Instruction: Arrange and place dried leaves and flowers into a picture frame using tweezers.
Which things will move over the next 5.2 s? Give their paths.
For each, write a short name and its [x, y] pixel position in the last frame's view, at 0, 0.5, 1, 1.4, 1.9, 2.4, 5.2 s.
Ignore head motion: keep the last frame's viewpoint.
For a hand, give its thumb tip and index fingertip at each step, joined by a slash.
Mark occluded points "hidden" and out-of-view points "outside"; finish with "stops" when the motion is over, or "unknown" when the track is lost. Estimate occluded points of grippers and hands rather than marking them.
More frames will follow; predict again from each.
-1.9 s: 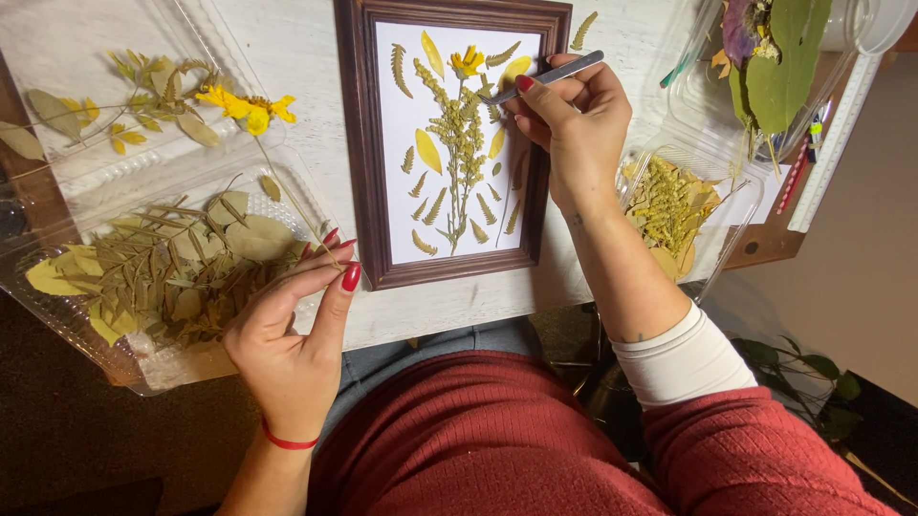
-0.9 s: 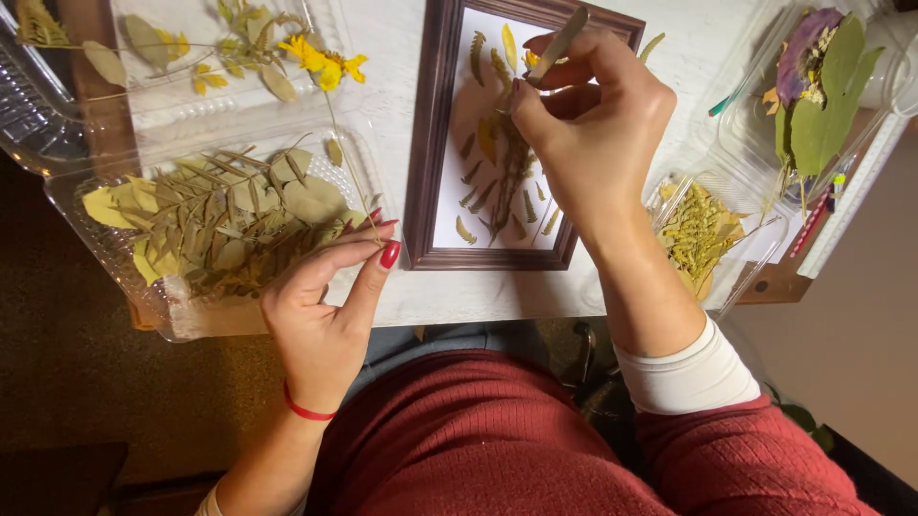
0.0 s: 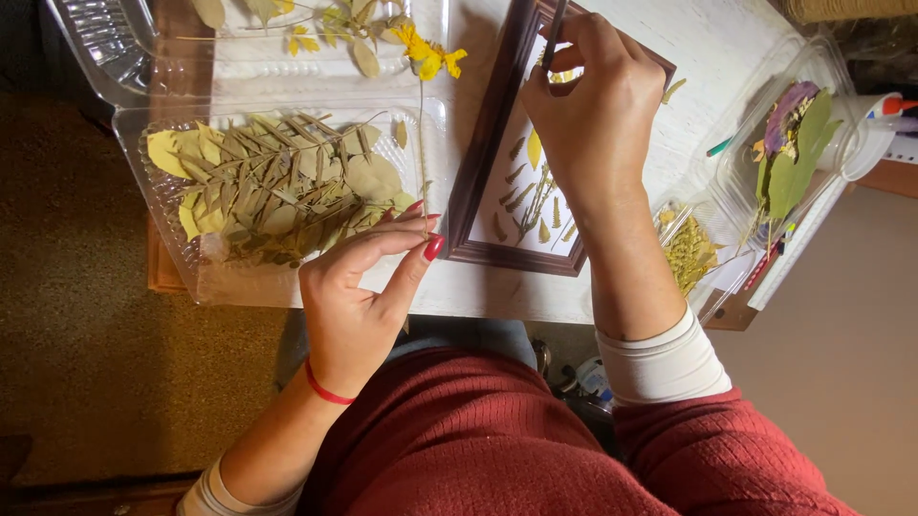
metal tweezers: [554, 34] [594, 36] [590, 45] [580, 42] [598, 51] [586, 69] hidden
yellow pressed flower on a long stem: [423, 103] [422, 104] [422, 108] [416, 103] [412, 102] [396, 98] [599, 88]
small green fern leaflet: hidden hidden [522, 114] [512, 110] [509, 107] [498, 108] [477, 79]
left hand: [427, 243]/[427, 233] [423, 244]/[422, 235] [427, 243]/[426, 235] [426, 243]/[426, 232] [428, 241]/[425, 232] [429, 244]/[427, 237] [565, 234]/[573, 223]
right hand: [549, 71]/[559, 37] [565, 74]/[582, 45] [565, 71]/[580, 42] [560, 68]/[570, 41] [570, 73]/[586, 53] [570, 77]/[583, 71] unknown

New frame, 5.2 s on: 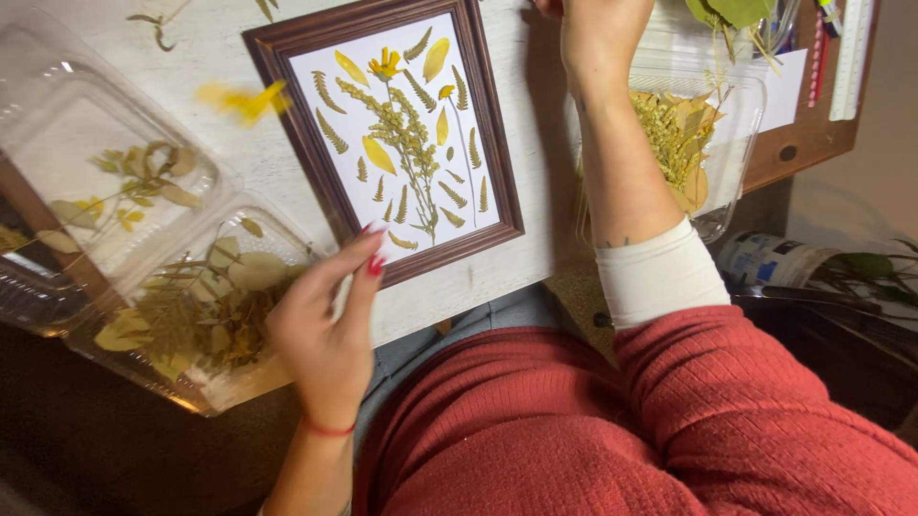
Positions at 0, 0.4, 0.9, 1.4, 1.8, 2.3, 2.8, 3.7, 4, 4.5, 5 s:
metal tweezers: hidden outside outside outside outside [442, 126] [343, 187] [331, 180] [331, 179] [354, 175] [422, 243]
yellow pressed flower on a long stem: [284, 140] outside outside outside [402, 21] [225, 189] [16, 388] [25, 378] [29, 378] [74, 337] [357, 242]
small curved fern leaflet: outside outside outside outside outside [383, 203] [305, 284] [272, 300] [264, 309] [226, 349] [226, 349]
left hand: [376, 258]/[377, 244] outside outside outside outside [188, 312]/[198, 328] [172, 400]/[182, 408] [176, 398]/[186, 405] [179, 396]/[187, 406] [240, 381]/[246, 381] [384, 337]/[386, 335]

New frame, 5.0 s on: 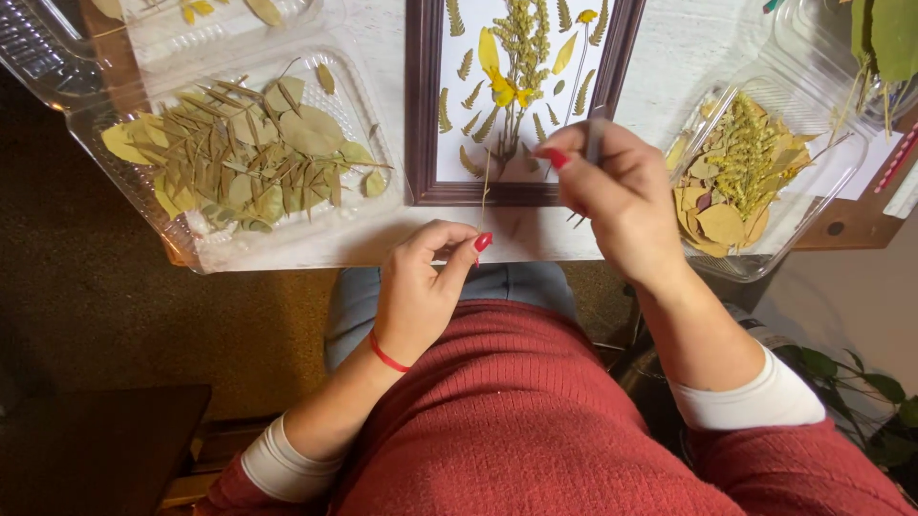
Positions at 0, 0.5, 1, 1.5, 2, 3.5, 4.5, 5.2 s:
metal tweezers: [592, 151] [540, 158] [575, 102] [529, 91] [525, 92] [515, 88] hidden [741, 214]
yellow pressed flower on a long stem: [501, 129] [490, 125] [540, 71] [486, 74] [484, 79] [480, 78] [487, 63] [487, 63]
left hand: [478, 239]/[476, 240] [470, 239]/[469, 237] [461, 258]/[457, 233] [476, 261]/[454, 221] [492, 259]/[458, 203] [491, 260]/[459, 203] [491, 264]/[471, 208] [535, 250]/[541, 223]
right hand: [562, 159]/[546, 156] [490, 181]/[488, 180] [518, 119]/[518, 119] [481, 104]/[484, 114] [478, 110]/[483, 119] [483, 111]/[495, 113] [834, 27]/[782, 74] [830, 150]/[768, 198]

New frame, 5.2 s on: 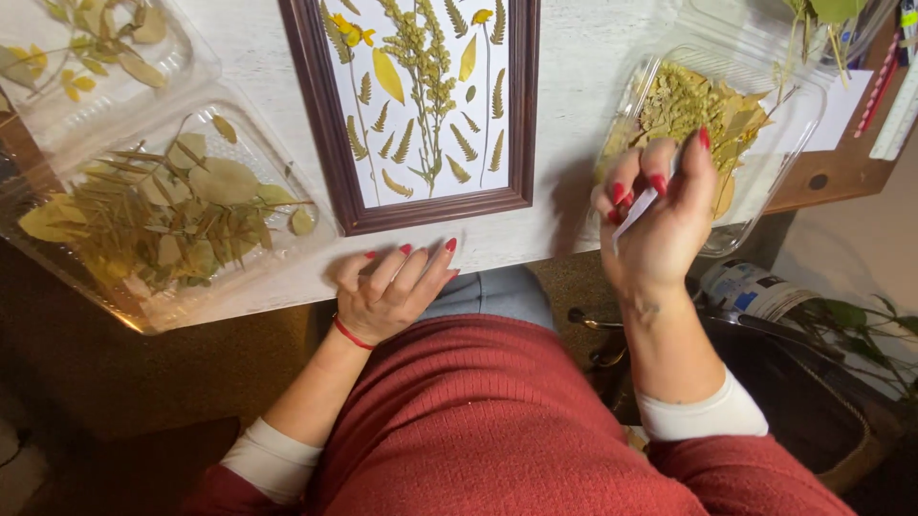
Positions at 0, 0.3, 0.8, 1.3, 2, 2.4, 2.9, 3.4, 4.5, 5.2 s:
metal tweezers: [635, 212] [657, 194] [506, 275] [488, 251] [486, 246] [485, 245] [503, 248] [644, 235] outside outside
left hand: [454, 272]/[449, 247] [470, 279]/[464, 245] [472, 274]/[447, 231] [476, 274]/[436, 228] [474, 271]/[434, 226] [474, 271]/[434, 225] [476, 273]/[435, 227] [474, 280]/[439, 232] [474, 285]/[452, 269] [408, 318]/[377, 303]
right hand: [707, 136]/[658, 192] [680, 175]/[650, 196] [491, 265]/[536, 261] [471, 250]/[505, 235] [475, 246]/[503, 231] [475, 245]/[501, 230] [486, 239]/[511, 233] [637, 216]/[602, 206] outside outside

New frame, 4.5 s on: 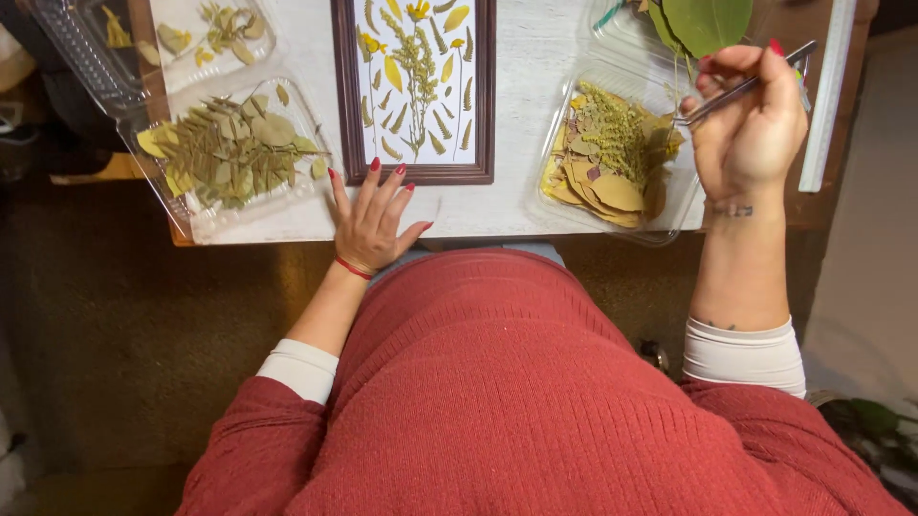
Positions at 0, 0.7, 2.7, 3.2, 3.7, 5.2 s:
metal tweezers: [746, 85] outside [604, 29] [602, 26] [620, 25] [454, 64]
left hand: [430, 222]/[409, 189] [373, 241]/[349, 212] unknown
right hand: [775, 56]/[734, 63] outside [585, 38]/[596, 20] [581, 39]/[589, 18] [596, 35]/[603, 18] [404, 92]/[446, 93]

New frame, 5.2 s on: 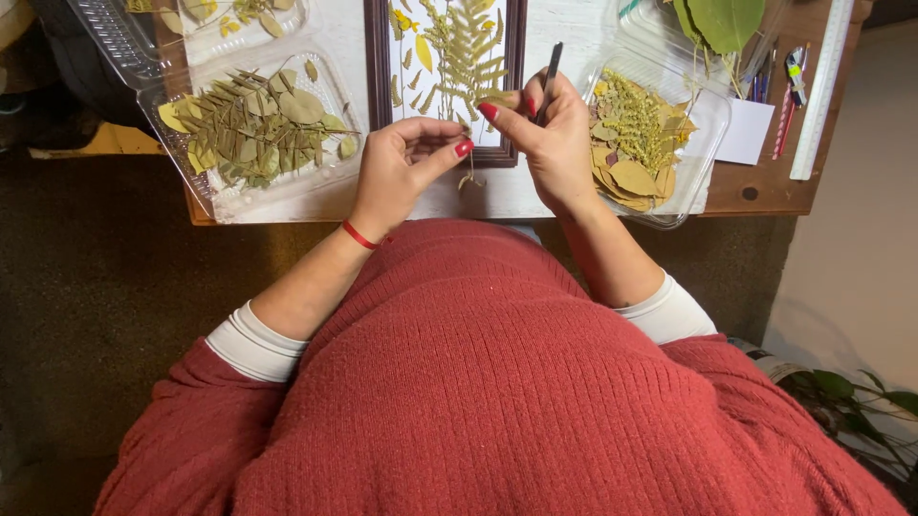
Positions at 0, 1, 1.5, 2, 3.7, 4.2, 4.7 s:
metal tweezers: [549, 82] [522, 97] [514, 93] [514, 90] [692, 139] [664, 120] [532, 184]
large pressed fern frond: [465, 57] [437, 64] [433, 65] [422, 59] hidden hidden hidden
narrow green fern leaflet: [499, 97] [483, 116] [475, 113] [472, 105] hidden [622, 110] [519, 137]
left hand: [460, 145]/[460, 132] [445, 119]/[446, 120] [436, 121]/[439, 120] [435, 103]/[437, 102] unknown
right hand: [493, 106]/[537, 109] [470, 127]/[510, 128] [466, 123]/[503, 124] [458, 111]/[501, 121] [632, 131]/[668, 150] [606, 109]/[646, 125] [532, 137]/[530, 121]

